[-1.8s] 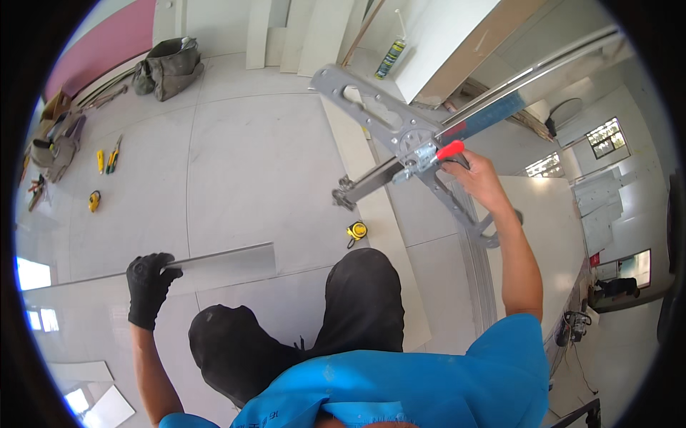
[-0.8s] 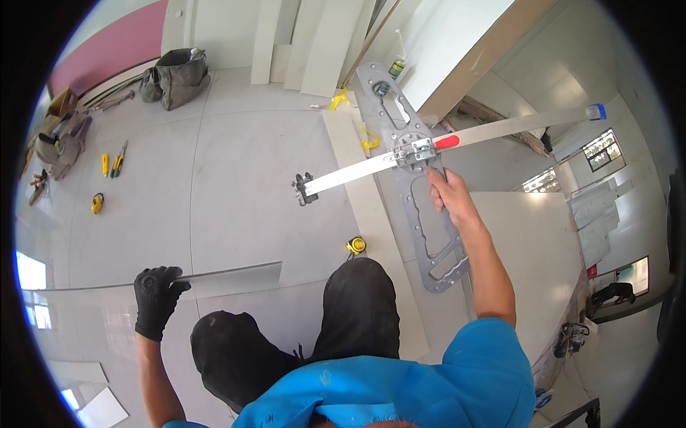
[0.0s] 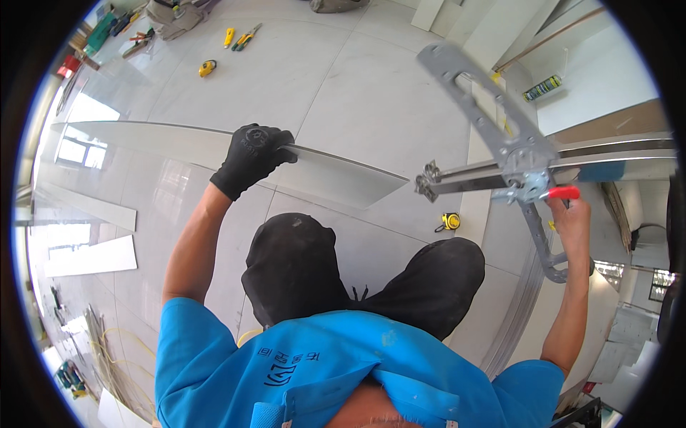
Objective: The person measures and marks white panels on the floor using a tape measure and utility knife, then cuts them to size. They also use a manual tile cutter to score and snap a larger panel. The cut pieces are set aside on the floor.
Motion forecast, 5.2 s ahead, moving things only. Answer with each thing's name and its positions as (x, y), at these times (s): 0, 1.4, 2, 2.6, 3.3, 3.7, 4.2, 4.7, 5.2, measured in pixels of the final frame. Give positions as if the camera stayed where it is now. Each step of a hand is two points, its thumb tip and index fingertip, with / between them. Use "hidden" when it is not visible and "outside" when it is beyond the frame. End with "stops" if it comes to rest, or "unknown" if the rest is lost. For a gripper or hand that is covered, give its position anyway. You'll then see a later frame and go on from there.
metal panel cutter with long rails and red clamp: (527, 171) (469, 201) (467, 195) (458, 189) (416, 172) (299, 124) (219, 85) (178, 75) (162, 95)
long wide white panel: (161, 143) (168, 135) (185, 131) (174, 141) (173, 147) (157, 139) (140, 119) (203, 104) (194, 135)
left hand: (295, 157)/(288, 146) (312, 160)/(320, 126) (334, 158)/(336, 136) (204, 94)/(181, 87) (166, 110)/(165, 121) (155, 99)/(157, 118) (134, 105)/(142, 113) (392, 208)/(399, 183) (425, 210)/(416, 190)
right hand: (548, 195)/(550, 194) (500, 218)/(505, 198) (513, 233)/(518, 207) (564, 237)/(554, 229) (538, 225)/(536, 207) (467, 177)/(460, 159) (373, 119)/(366, 104) (277, 96)/(278, 94) (285, 114)/(278, 100)

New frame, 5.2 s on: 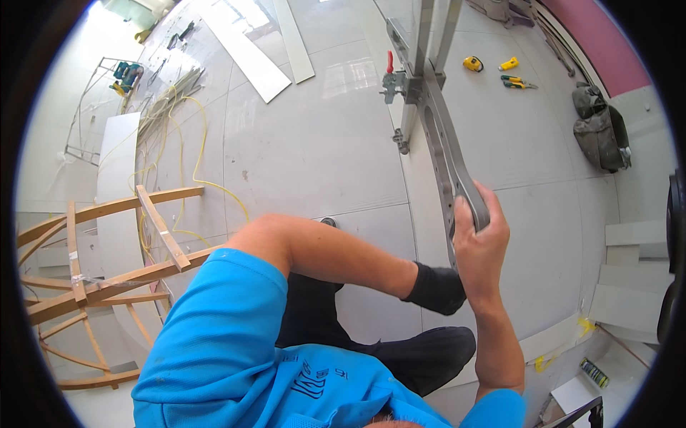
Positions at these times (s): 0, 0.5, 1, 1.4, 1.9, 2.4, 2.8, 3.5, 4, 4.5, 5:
metal panel cutter with long rails and red clamp: (419, 81) (373, 6) outside outside outside outside outside outside outside outside outside
long wide white panel: (405, 118) (392, 80) (365, 26) (380, 44) (353, 2) (376, 16) outside outside outside stops
left hand: (443, 322)/(456, 308) (425, 339)/(436, 322) (438, 166)/(437, 151) (448, 178)/(437, 177) (397, 38)/(397, 37) (400, 48)/(394, 49) outside outside outside outside outside
right hand: (459, 203)/(468, 185) (386, 26)/(395, 27) (402, 27)/(410, 27) outside outside outside outside outside outside outside outside

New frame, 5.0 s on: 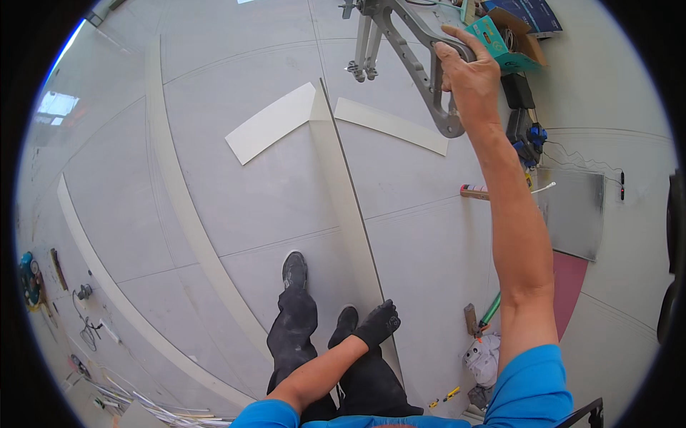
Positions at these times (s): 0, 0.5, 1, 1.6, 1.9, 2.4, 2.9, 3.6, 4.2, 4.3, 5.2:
metal panel cutter with long rails and red clamp: (377, 9) (502, 251) (479, 427) outside outside outside (415, 422) (565, 309) (560, 244) (557, 242) (549, 240)
long wide white panel: (371, 300) (355, 296) (392, 307) (392, 314) (416, 288) stops
left hand: (383, 313)/(379, 316) (388, 315)/(388, 317) (400, 266)/(401, 268) (395, 230)/(408, 220) (424, 323)/(431, 313) unknown
right hand: (442, 52)/(445, 40) (529, 322)/(537, 307) outside outside outside outside outside (570, 322)/(570, 323) (568, 249)/(566, 248) (566, 245)/(562, 245) (562, 232)/(559, 231)

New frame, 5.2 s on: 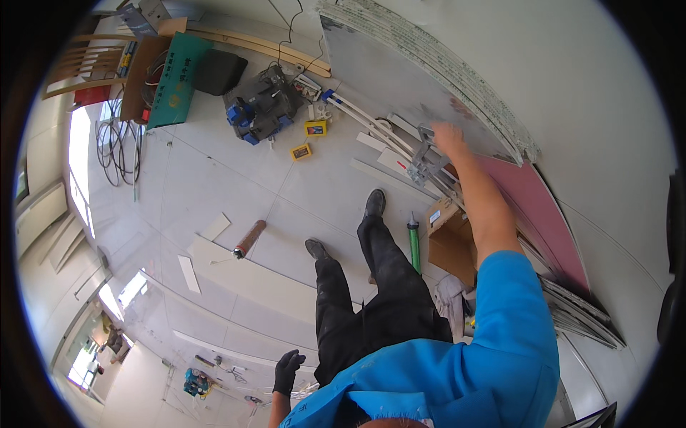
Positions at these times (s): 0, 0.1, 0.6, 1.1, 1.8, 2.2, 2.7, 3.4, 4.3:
left hand: (296, 356)/(298, 351) (296, 355)/(298, 350) (308, 339)/(309, 333) (333, 337)/(334, 328) (353, 335)/(356, 328) (356, 327)/(361, 317) (378, 336)/(378, 328) (403, 344)/(402, 338) (378, 386)/(381, 379)
right hand: (438, 131)/(437, 131) (442, 129)/(442, 128) (449, 171)/(448, 162) (405, 251)/(406, 246) (253, 301)/(258, 291) (233, 283)/(235, 274) (275, 356)/(275, 348) (299, 379)/(298, 375) (370, 409)/(370, 406)

